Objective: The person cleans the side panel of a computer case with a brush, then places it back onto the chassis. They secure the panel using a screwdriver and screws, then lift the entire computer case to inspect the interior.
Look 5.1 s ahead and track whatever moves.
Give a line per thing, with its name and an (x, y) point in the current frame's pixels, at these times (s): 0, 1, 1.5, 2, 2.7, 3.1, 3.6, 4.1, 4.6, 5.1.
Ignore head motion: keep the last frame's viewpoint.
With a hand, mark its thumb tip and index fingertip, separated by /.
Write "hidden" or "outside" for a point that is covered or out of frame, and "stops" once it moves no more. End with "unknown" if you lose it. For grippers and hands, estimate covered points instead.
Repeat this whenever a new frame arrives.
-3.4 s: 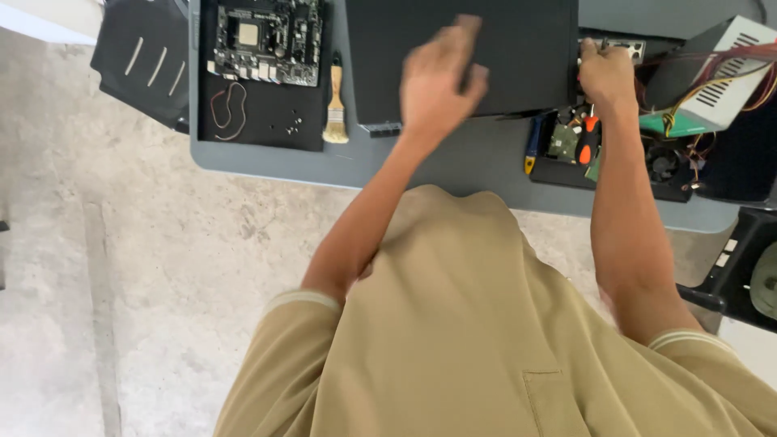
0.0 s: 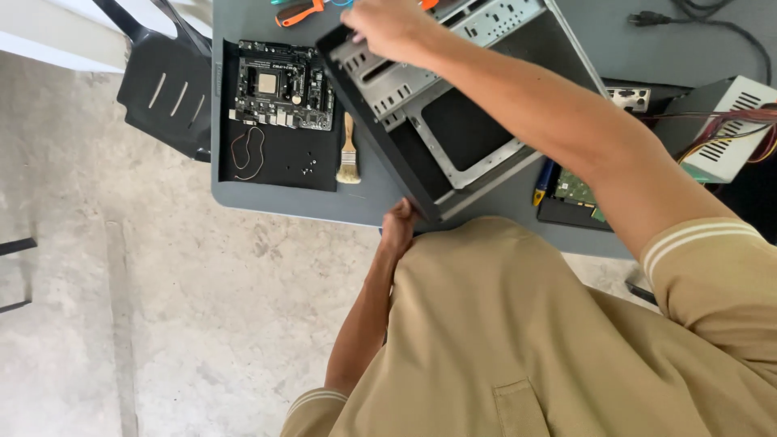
black open computer case: (467, 109) (458, 105) (456, 105) (460, 99) (453, 110) (451, 112) (443, 116) (432, 119) (442, 122) (443, 120)
orange and black screwdriver: hidden hidden (624, 124) (625, 190) (565, 288) (556, 262) (623, 114) (583, 60) (577, 50) (577, 50)
silver I/O shield plate: (626, 98) (626, 98) (626, 98) (626, 98) (626, 98) (626, 98) (626, 98) (626, 98) (611, 95) (599, 92)
blue-handled paintbrush: (544, 180) (544, 180) (544, 180) (544, 180) (531, 221) (543, 212) hidden hidden hidden hidden
left hand: (414, 199)/(412, 199) (409, 178)/(375, 171) (400, 150)/(374, 129) (369, 110)/(362, 89) (373, 80)/(368, 42) (361, 84)/(367, 39) (357, 98)/(361, 52) (344, 111)/(342, 63) (359, 100)/(349, 62) (358, 100)/(352, 63)

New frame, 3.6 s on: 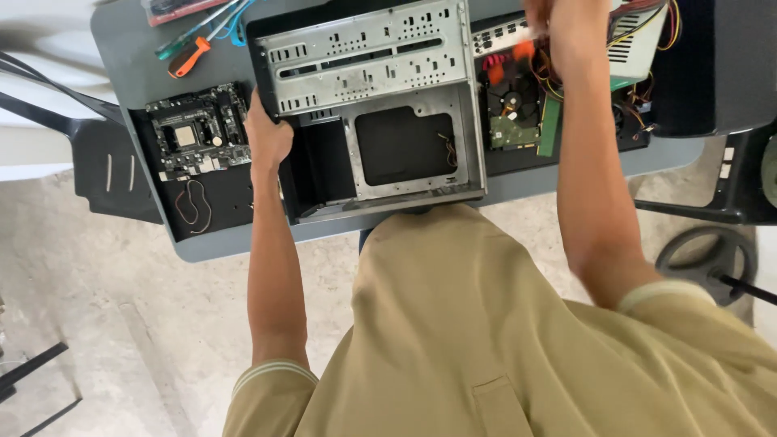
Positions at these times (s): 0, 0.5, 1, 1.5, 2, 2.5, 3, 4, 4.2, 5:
black open computer case: (370, 109) (361, 116) (373, 116) (373, 113) (377, 186) stops
orange and black screwdriver: (510, 61) (480, 10) (470, 3) (470, 3) (470, 3) hidden hidden hidden hidden hidden
silver I/O shield plate: (501, 35) (501, 35) (502, 36) (502, 37) (494, 97) (433, 236) (373, 237) hidden hidden hidden
left hand: (281, 121)/(269, 77) (274, 139)/(255, 94) (285, 122)/(263, 90) (284, 123)/(265, 91) (377, 107)/(358, 78) (400, 149)/(407, 144) (340, 227)/(340, 227) (354, 206)/(360, 194) (353, 208)/(359, 201) (364, 212)/(357, 213)
right hand: outside/(537, 17) (483, 11)/(477, 17) (483, 62)/(483, 31) (491, 36)/(495, 23) (538, 17)/(552, 13) (465, 117)/(468, 104) (407, 176)/(407, 174) (403, 194)/(407, 193) (389, 201)/(407, 198) (439, 224)/(422, 220)

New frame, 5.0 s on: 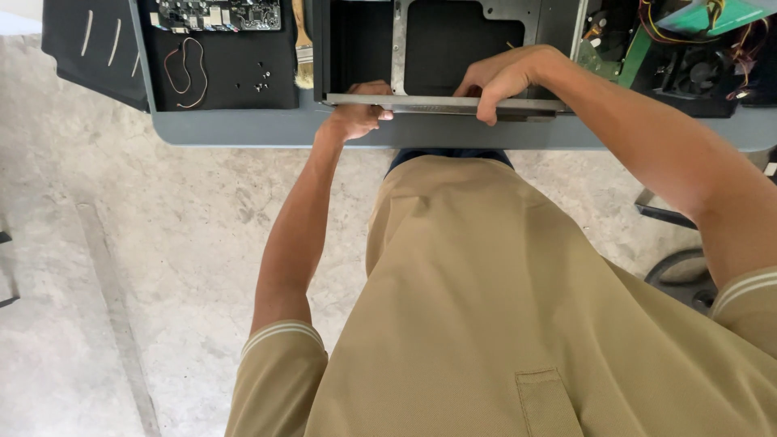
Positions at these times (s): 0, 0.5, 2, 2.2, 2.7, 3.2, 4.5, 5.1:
left hand: (390, 115)/(384, 111) (416, 113)/(396, 111) (418, 110)/(394, 107) (416, 111)/(395, 107) (416, 112)/(406, 112) stops
right hand: (489, 122)/(463, 124) (487, 121)/(472, 118) (491, 120)/(471, 116) (488, 122)/(469, 115) (481, 128)/(463, 117) (471, 128)/(454, 108) (493, 120)/(443, 78) (490, 121)/(443, 86)

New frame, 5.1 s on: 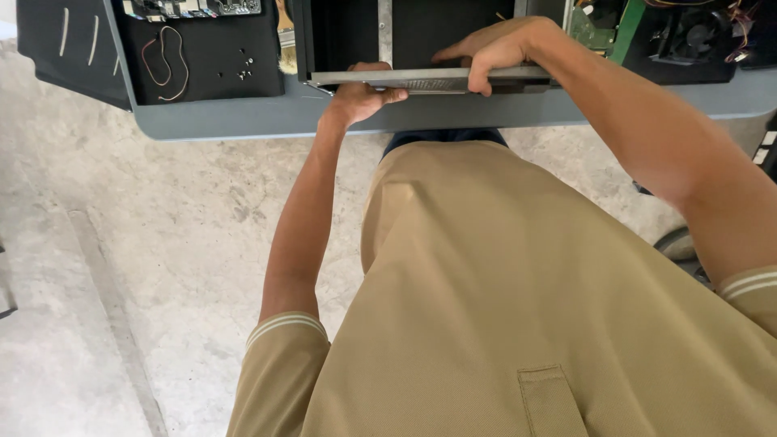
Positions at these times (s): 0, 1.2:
left hand: (410, 93)/(394, 94) (392, 109)/(377, 66)
right hand: (485, 94)/(435, 62) outside

